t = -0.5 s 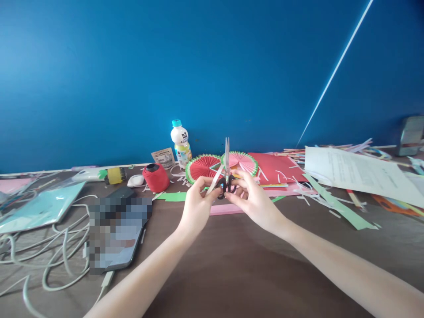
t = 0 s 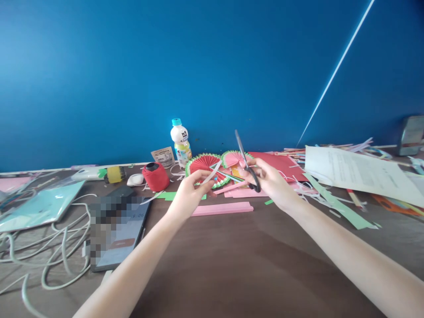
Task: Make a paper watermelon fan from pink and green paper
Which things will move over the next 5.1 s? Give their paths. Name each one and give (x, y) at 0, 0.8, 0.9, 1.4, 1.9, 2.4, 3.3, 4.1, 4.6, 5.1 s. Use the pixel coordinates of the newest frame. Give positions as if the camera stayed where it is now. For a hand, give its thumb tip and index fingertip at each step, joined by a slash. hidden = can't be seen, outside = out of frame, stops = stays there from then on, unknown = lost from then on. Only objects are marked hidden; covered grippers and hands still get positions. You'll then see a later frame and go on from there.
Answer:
black-handled scissors: (248, 167) (246, 171) (245, 172) (257, 185) (256, 197) stops
thin roll of white double-sided tape with blue core: (205, 190) (209, 191) (211, 192) (205, 189) (209, 194) (211, 196) (214, 199) (211, 198) stops
left hand: (215, 181)/(215, 180) (217, 192)/(216, 190) (215, 192)/(213, 193) (203, 187)/(203, 188) (209, 190)/(207, 191) (211, 191)/(210, 193) (215, 193)/(213, 196) (212, 194)/(210, 196) stops
right hand: (240, 176)/(244, 168) (239, 188)/(242, 174) (239, 189)/(241, 175) (263, 195)/(253, 194) (260, 208)/(245, 205) (261, 213)/(240, 204) (261, 217)/(247, 210) (266, 221)/(248, 209) stops

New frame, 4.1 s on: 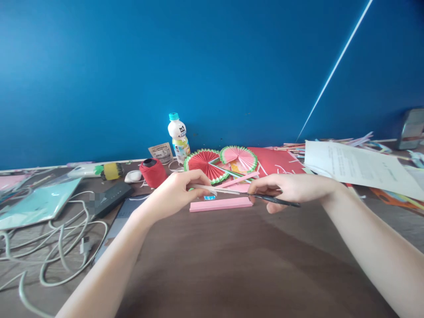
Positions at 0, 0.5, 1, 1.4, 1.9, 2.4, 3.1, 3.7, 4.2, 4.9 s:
black-handled scissors: (254, 195) (254, 195) (254, 195) (255, 194) (259, 198) (266, 200) (266, 197) (263, 201) stops
thin roll of white double-sided tape with blue core: (209, 193) (208, 193) (208, 193) (208, 193) (209, 194) (201, 191) (200, 201) (205, 206) stops
left hand: (210, 190)/(207, 192) (209, 190)/(207, 192) (209, 190)/(207, 192) (211, 189)/(208, 192) (211, 191)/(211, 193) (203, 187)/(207, 190) (208, 193)/(207, 192) (214, 197)/(212, 199) stops
right hand: (265, 216)/(247, 204) (264, 214)/(244, 201) (265, 214)/(246, 202) (263, 212)/(253, 206) (274, 221)/(259, 208) (274, 218)/(268, 211) (275, 218)/(247, 202) (282, 226)/(262, 213) (285, 230)/(266, 216) (286, 233)/(269, 220)

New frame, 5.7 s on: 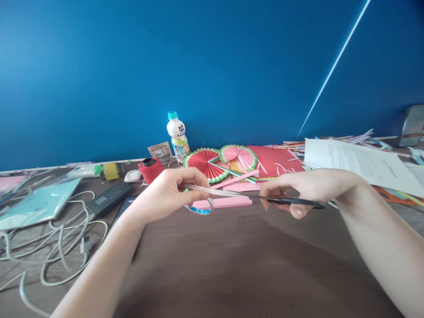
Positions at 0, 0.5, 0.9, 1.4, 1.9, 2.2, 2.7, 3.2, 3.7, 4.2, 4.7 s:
black-handled scissors: (274, 200) (264, 202) (263, 201) (261, 201) (259, 201) (258, 200) (257, 204) (256, 201) stops
right hand: (287, 223)/(266, 210) (288, 228)/(264, 214) (281, 226)/(265, 213) (278, 225)/(263, 215) (278, 225)/(265, 215) (275, 224)/(264, 214) (276, 229)/(264, 218) (273, 225)/(264, 215) stops

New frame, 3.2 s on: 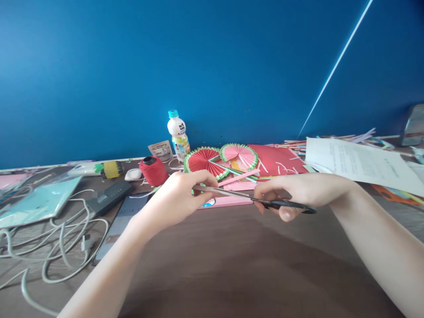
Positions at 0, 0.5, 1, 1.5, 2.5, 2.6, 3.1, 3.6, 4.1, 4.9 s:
black-handled scissors: (257, 201) (257, 198) (257, 197) (258, 198) (258, 198) (258, 198) (260, 198) (264, 199) (269, 202) (275, 208)
thin roll of white double-sided tape with blue core: (206, 200) (206, 199) (206, 198) (205, 199) (205, 201) (206, 201) (207, 201) (210, 203) (214, 207) (217, 217)
left hand: (212, 193)/(214, 194) (213, 193)/(214, 192) (213, 193)/(215, 192) (212, 193)/(215, 192) (213, 192)/(214, 192) (214, 192)/(215, 192) (216, 191)/(218, 193) (219, 191)/(219, 193) (225, 197)/(222, 196) (230, 208)/(229, 202)
right hand: (275, 225)/(265, 215) (277, 223)/(266, 212) (278, 223)/(262, 211) (275, 222)/(266, 211) (277, 223)/(268, 212) (278, 222)/(268, 212) (280, 220)/(271, 213) (288, 224)/(271, 214) (306, 236)/(276, 217) (322, 247)/(279, 222)

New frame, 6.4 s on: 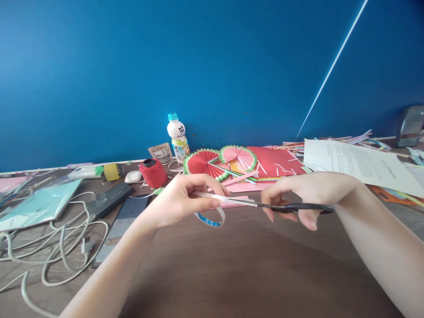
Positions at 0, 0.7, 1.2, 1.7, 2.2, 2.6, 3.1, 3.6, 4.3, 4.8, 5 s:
black-handled scissors: (270, 207) (269, 206) (268, 207) (268, 208) (268, 203) (267, 203) (265, 199) (281, 195) (252, 163) (258, 159) (265, 163)
thin roll of white double-sided tape with blue core: (209, 213) (209, 213) (209, 214) (210, 215) (208, 209) (205, 208) (208, 206) (202, 200) (210, 207) (212, 210) (215, 210)
left hand: (223, 204)/(222, 200) (223, 205)/(221, 200) (222, 206)/(220, 201) (224, 207)/(221, 203) (220, 201)/(220, 199) (221, 200)/(220, 198) (223, 195)/(227, 196) (213, 185)/(216, 186) (227, 190)/(227, 188) (226, 188)/(223, 191) (224, 188)/(221, 190)
right hand: (321, 242)/(275, 222) (306, 241)/(277, 221) (308, 241)/(276, 221) (309, 247)/(274, 223) (293, 234)/(279, 220) (288, 228)/(280, 218) (288, 230)/(276, 214) (281, 209)/(281, 204) (242, 176)/(243, 174) (247, 167)/(249, 166) (260, 171)/(268, 169)

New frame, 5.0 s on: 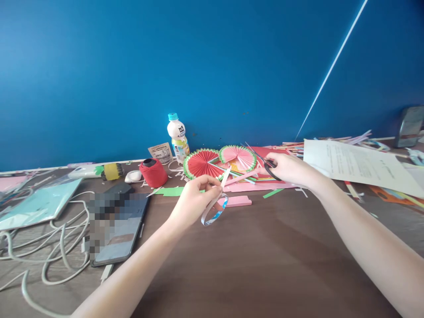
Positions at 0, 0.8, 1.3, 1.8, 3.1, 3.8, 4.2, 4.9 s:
black-handled scissors: (265, 163) (272, 176) stops
left hand: (223, 187)/(221, 190) (230, 195)/(226, 199) (225, 192)/(225, 200) (226, 192)/(225, 200) (220, 186)/(219, 193) (218, 184)/(216, 189) (217, 183)/(215, 189) (224, 190)/(217, 176)
right hand: (260, 171)/(267, 169) (228, 191)/(230, 198) (230, 194)/(230, 198) (229, 197)/(232, 201) (228, 207)/(226, 216) (226, 215)/(223, 226) (223, 220)/(224, 232) (232, 188)/(237, 188)

